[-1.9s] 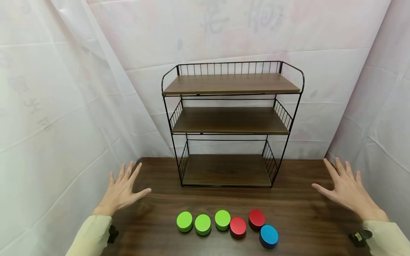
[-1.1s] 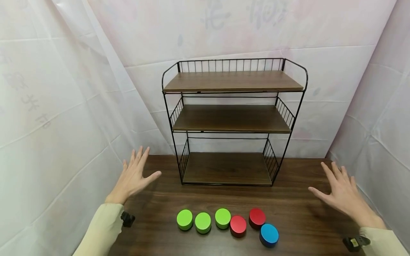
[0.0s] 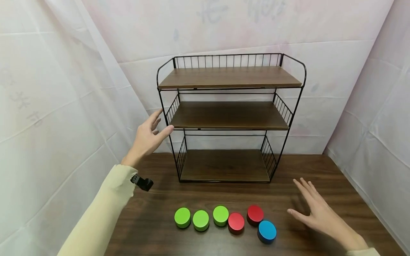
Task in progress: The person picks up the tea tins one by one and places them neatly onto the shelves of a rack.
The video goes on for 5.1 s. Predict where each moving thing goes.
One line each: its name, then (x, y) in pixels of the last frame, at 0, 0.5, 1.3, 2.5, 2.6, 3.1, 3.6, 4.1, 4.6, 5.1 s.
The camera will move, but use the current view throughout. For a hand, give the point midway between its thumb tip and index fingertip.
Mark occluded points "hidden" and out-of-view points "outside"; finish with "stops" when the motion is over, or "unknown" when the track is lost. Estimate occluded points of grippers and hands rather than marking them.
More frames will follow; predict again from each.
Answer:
right hand: (287, 195) (282, 200) (268, 209) (260, 225) (260, 226) (258, 231) stops

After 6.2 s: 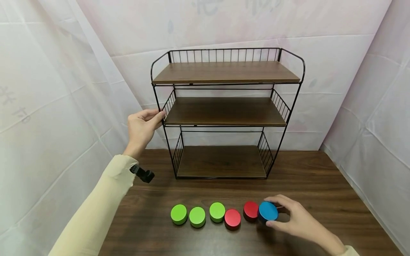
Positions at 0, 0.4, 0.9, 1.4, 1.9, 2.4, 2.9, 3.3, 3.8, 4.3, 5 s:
blue round tea tin: (268, 213) (265, 200) (268, 181) (268, 168) (267, 154) (264, 137) (264, 130) (265, 129) (264, 120) (262, 113) (260, 114)
right hand: (260, 213) (258, 201) (263, 180) (263, 166) (261, 152) (260, 135) (259, 128) (260, 127) (258, 117) (255, 110) (254, 109)

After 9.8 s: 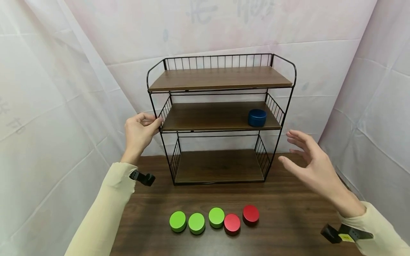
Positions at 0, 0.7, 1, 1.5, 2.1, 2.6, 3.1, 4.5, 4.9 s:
right hand: (280, 146) (273, 188) (273, 192) (268, 201) (258, 207) (253, 211) (248, 212) stops

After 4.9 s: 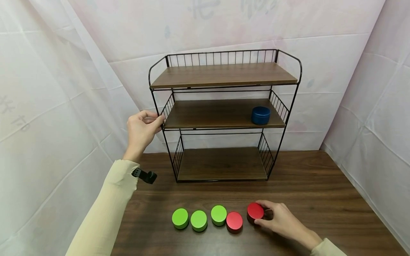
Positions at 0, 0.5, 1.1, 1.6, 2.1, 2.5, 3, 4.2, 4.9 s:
red round tea tin: (255, 213) (256, 208) (252, 201) (251, 184) (243, 172) (240, 162) (239, 145) (236, 121) (236, 120)
right hand: (249, 213) (250, 209) (246, 202) (245, 184) (238, 172) (234, 163) (234, 145) (231, 121) (231, 118)

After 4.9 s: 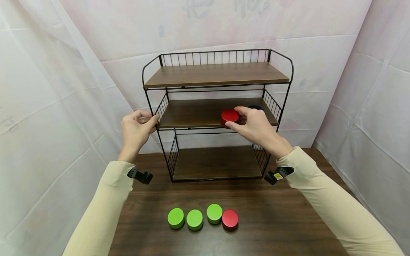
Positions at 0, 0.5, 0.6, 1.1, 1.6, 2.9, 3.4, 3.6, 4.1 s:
right hand: (225, 117) (222, 114) (222, 114) (222, 113) (222, 114) (231, 157) (230, 198) (230, 206) (229, 219)

